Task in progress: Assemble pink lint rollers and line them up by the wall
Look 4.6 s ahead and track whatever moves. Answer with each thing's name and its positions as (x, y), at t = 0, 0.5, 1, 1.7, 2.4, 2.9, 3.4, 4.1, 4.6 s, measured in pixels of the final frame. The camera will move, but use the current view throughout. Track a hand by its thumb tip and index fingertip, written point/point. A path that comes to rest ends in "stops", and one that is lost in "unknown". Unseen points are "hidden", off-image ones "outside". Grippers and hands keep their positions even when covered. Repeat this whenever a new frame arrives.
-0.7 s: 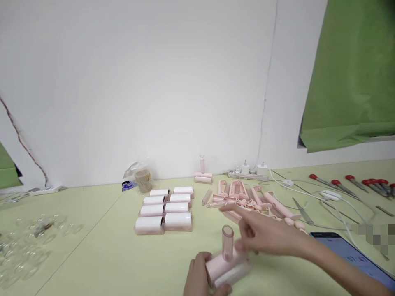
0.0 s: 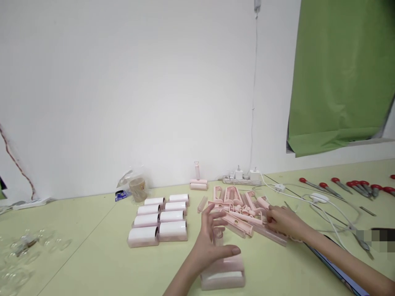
pink lint roller head: (222, 271) (223, 271) (223, 271) (224, 267) (227, 271) (223, 270) (219, 268) (178, 188) (180, 188)
translucent pink handle tube: (218, 238) (218, 239) (218, 241) (218, 248) hidden hidden (216, 251) (178, 177) (178, 175)
pink heart-loop handle cap: hidden (220, 216) (216, 224) (215, 223) (218, 227) (217, 224) (216, 229) (176, 169) (177, 167)
clear roller cover: (143, 243) (143, 243) (143, 243) (143, 243) (143, 243) (143, 243) (143, 243) (144, 247) (139, 251)
left hand: (237, 249)/(215, 206) (234, 239)/(233, 239) (236, 244)/(230, 237) (213, 225)/(219, 248) (208, 228)/(221, 254) unknown
right hand: (269, 222)/(272, 226) (223, 215)/(217, 216) (213, 227)/(218, 229) (209, 235)/(202, 245) (207, 234)/(197, 244) (206, 230)/(195, 235) (217, 245)/(211, 237) (172, 169)/(173, 166) (191, 225)/(186, 220)

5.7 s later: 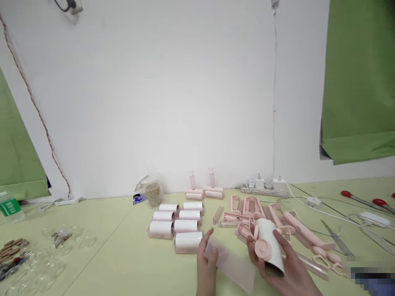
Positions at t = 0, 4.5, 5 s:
white adhesive roll: (269, 245) (219, 255) (227, 265)
round pink end cap: (262, 249) (201, 232) (212, 245)
round pink end cap: hidden outside (238, 277)
right hand: (269, 231)/(255, 229) (243, 293)/(235, 292) (229, 266)/(225, 261)

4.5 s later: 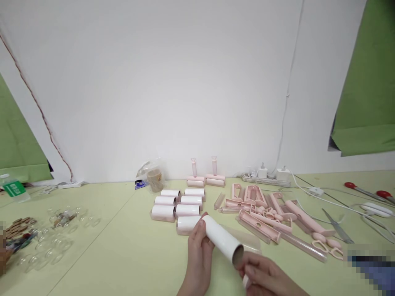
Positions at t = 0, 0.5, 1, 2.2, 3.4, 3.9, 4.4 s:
white adhesive roll: (222, 239) (230, 248) (227, 241) (210, 248) (227, 262) (252, 278) (249, 287)
round pink end cap: (204, 217) (215, 230) (210, 236) hidden hidden hidden hidden
round pink end cap: (246, 281) (241, 260) hidden (219, 270) (233, 289) hidden hidden
pink roller frame: hidden hidden hidden (245, 202) (238, 255) (267, 270) (271, 291)
left hand: (202, 221)/(204, 212) (213, 229)/(221, 227) (208, 227)/(213, 227) (200, 223)/(205, 225) (228, 233)/(222, 230) outside/(254, 264) (240, 280)/(233, 260)
right hand: (247, 274)/(237, 272) (233, 250)/(229, 245) (228, 229)/(224, 230) (246, 195)/(244, 195) (231, 235)/(228, 227) (278, 280)/(262, 273) outside

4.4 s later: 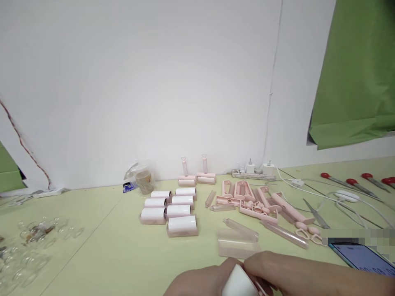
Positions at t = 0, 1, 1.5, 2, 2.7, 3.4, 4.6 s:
white adhesive roll: (239, 284) (223, 257) (246, 232) (234, 265) (237, 273) (237, 276) (239, 279)
clear roller cover: (238, 244) (240, 246) (240, 246) (239, 275) (237, 280) (238, 282) (239, 283)
pink roller frame: (260, 285) (235, 253) (249, 218) (236, 250) (236, 259) (236, 262) (245, 266)
translucent pink handle tube: (241, 229) (241, 229) (241, 229) (241, 229) (244, 237) (235, 246) (233, 238)
left hand: (232, 278)/(225, 258) (240, 259)/(223, 225) (232, 254)/(217, 221) (226, 283)/(214, 240) (225, 283)/(217, 245) (226, 281)/(216, 247) (243, 243)/(251, 250)

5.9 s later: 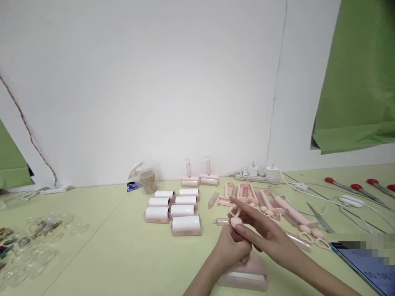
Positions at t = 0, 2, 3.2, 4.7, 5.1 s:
white adhesive roll: (243, 277) (242, 278) (170, 186) stops
pink roller frame: (248, 266) (243, 269) (170, 183) stops
translucent pink handle tube: (238, 239) (241, 248) (167, 175) (170, 172) (170, 172)
pink heart-loop handle cap: (235, 217) (241, 230) (166, 167) (169, 164) (169, 164)
white adhesive roll: (157, 213) (157, 213) (157, 214) (261, 239) (265, 248)
clear roller cover: (157, 220) (157, 220) (155, 221) (214, 260) (232, 257)
left hand: (248, 243)/(250, 248) (247, 255)/(249, 248) (166, 224)/(144, 217) (226, 287)/(203, 252) (232, 263)/(208, 233)
right hand: (239, 224)/(230, 200) (230, 232)/(224, 230) (163, 172)/(165, 168) (259, 226)/(246, 223) (259, 234)/(245, 230)

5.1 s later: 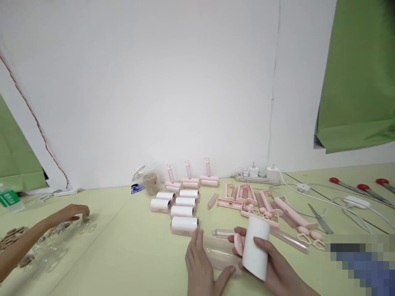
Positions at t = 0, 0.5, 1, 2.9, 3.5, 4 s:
white adhesive roll: (256, 247) (251, 255) (244, 262) (206, 232) (193, 230) (196, 231)
clear roller cover: (221, 255) (205, 249) stops
round pink end cap: (238, 243) (222, 217) (236, 237) hidden hidden hidden
round pink end cap: hidden (237, 256) hidden (209, 245) (200, 247) (206, 248)
pink roller frame: (262, 219) (262, 219) (262, 219) (262, 219) (253, 202) (232, 224)
left hand: (227, 262)/(205, 233) (222, 219)/(221, 209) (231, 237)/(241, 234) (199, 213)/(208, 218) (192, 210)/(198, 215) (191, 212)/(195, 216)
right hand: (251, 234)/(239, 230) (241, 243)/(233, 245) (235, 267)/(232, 274) (225, 252)/(211, 230) (251, 196)/(251, 204) (230, 212)/(220, 218)

